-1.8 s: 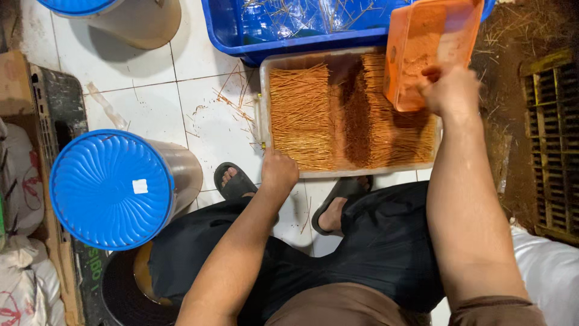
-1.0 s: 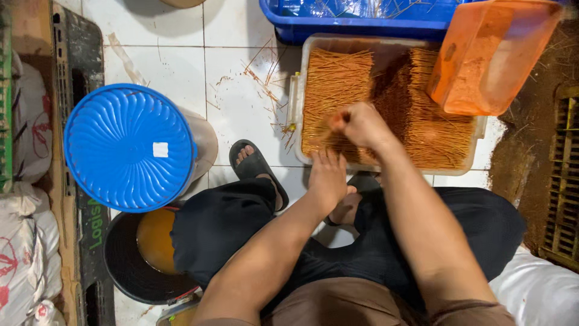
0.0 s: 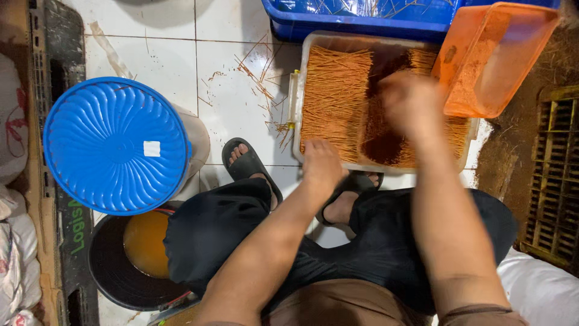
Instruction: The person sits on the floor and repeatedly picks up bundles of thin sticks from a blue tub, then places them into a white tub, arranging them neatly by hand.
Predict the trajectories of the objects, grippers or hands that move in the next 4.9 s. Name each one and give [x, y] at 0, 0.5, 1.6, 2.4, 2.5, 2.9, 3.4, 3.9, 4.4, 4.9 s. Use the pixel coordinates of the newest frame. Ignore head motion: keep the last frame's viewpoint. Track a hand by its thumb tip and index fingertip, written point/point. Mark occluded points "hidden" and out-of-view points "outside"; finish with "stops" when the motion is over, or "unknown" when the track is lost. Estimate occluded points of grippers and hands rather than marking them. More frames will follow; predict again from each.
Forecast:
left hand: [347, 172]/[327, 144] [352, 180]/[333, 159] [349, 190]/[333, 158] [350, 188]/[335, 160] [350, 188]/[334, 159] [350, 185]/[335, 159] [344, 178]/[330, 152] [340, 179]/[329, 150] [339, 182]/[326, 159] [330, 171]/[326, 160]
right hand: [396, 90]/[387, 82] [448, 88]/[450, 80] [341, 135]/[338, 131] [360, 113]/[362, 120] [368, 117]/[372, 125] [358, 128]/[364, 146] [380, 94]/[364, 111] [369, 104]/[370, 119] [332, 146]/[331, 130] [329, 146]/[326, 123]

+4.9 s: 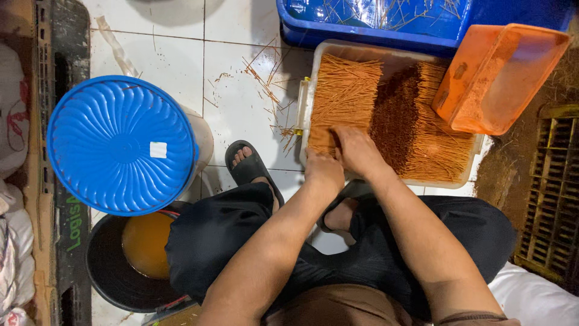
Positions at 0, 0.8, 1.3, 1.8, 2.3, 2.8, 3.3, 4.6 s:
left hand: [336, 174]/[331, 162] [335, 175]/[331, 167] [333, 176]/[329, 168] [336, 155]/[336, 142] [335, 170]/[332, 148] [340, 174]/[334, 139] [341, 177]/[331, 144] [329, 143]/[330, 121]
right hand: [336, 148]/[334, 126] [343, 156]/[337, 129] [351, 150]/[338, 130] [356, 128]/[343, 113] [356, 136]/[356, 130] [398, 116]/[399, 110] [455, 106]/[455, 97] [345, 113]/[343, 101]

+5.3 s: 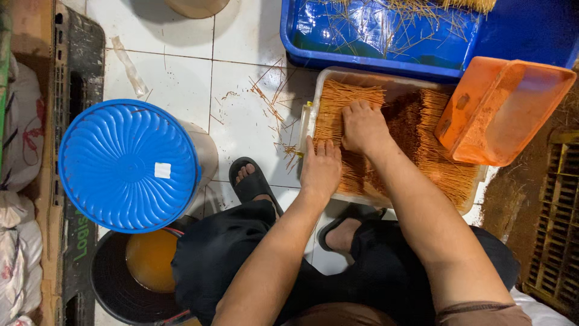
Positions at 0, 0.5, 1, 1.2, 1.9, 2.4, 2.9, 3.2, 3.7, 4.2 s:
left hand: [335, 162]/[333, 145] [335, 165]/[333, 147] [335, 167]/[335, 148] [336, 166]/[335, 149] [338, 166]/[334, 152] [338, 164]/[335, 155] stops
right hand: [349, 137]/[350, 106] [345, 143]/[342, 106] [347, 143]/[348, 106] [347, 143]/[347, 112] [351, 151]/[349, 129] [350, 149]/[345, 116] [355, 138]/[350, 114] [355, 122]/[354, 101] [345, 138]/[343, 118] [345, 126]/[347, 98]

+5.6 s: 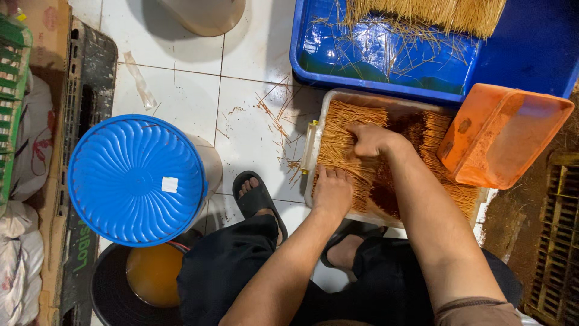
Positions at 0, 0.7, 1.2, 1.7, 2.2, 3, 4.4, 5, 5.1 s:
bunch of thin orange-coated sticks: [350, 155] [357, 156] [360, 160] [358, 157] [353, 155] [353, 152] [368, 175] [359, 209] [361, 246]
left hand: [344, 188]/[343, 175] [339, 145]/[333, 120] [351, 154]/[351, 141] [350, 160]/[345, 139] [350, 160]/[343, 142] [356, 171]/[347, 146] [327, 148]/[329, 122] [278, 211]/[263, 181] [242, 228]/[218, 203]
right hand: [346, 155]/[344, 125] [360, 140]/[355, 122] [357, 139]/[353, 126] [357, 137]/[353, 117] [346, 133]/[344, 112] [355, 132]/[347, 111] [404, 119]/[394, 122] [383, 143]/[395, 140] [358, 144]/[371, 128]

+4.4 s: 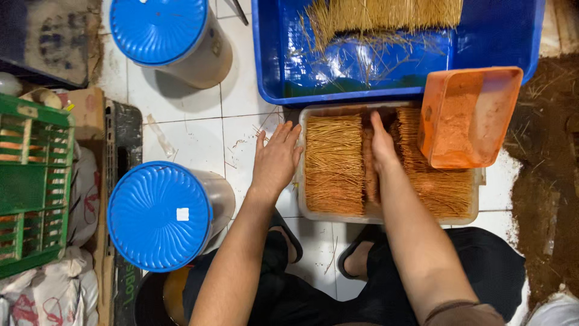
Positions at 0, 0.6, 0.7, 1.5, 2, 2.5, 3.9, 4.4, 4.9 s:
bunch of thin orange-coated sticks: [334, 164] [326, 193] [323, 223] [323, 223] [328, 173] [336, 163] [337, 159] [340, 159] [332, 157]
left hand: [300, 148]/[298, 125] [257, 207]/[238, 182] [227, 224]/[202, 204] [194, 258]/[170, 247] [300, 166]/[287, 143] [298, 150]/[282, 122] [308, 151]/[292, 121] stops
right hand: [373, 112]/[373, 116] [357, 136]/[373, 132] [329, 140]/[343, 125] [188, 226]/[172, 203] [335, 173]/[334, 151] [337, 168]/[333, 163] [359, 158]/[350, 147] [347, 140]/[348, 136] [339, 135]/[341, 119]

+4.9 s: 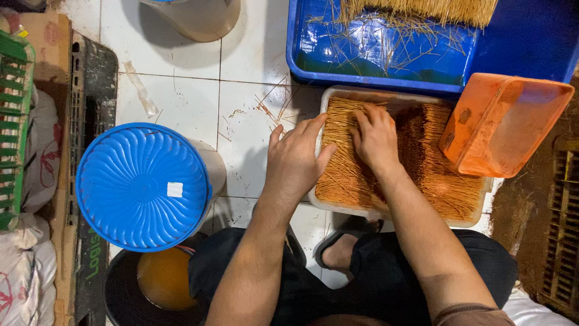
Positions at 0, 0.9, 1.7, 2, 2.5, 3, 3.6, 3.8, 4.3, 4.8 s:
left hand: [334, 148]/[322, 115] [337, 152]/[327, 120] [331, 157]/[322, 125] [331, 163]/[323, 132] [333, 168]/[326, 137] [330, 168]/[325, 134] [336, 168]/[330, 134] [335, 168]/[332, 135] [342, 159]/[337, 127] [352, 151]/[347, 117]
right hand: [354, 129]/[359, 111] [392, 106]/[386, 111] [396, 148]/[386, 148] [387, 157]/[381, 156] [353, 170]/[366, 151] [359, 172]/[345, 157] [390, 148]/[402, 134] [482, 125]/[490, 115] [454, 121]/[458, 114] [399, 118]/[398, 115]

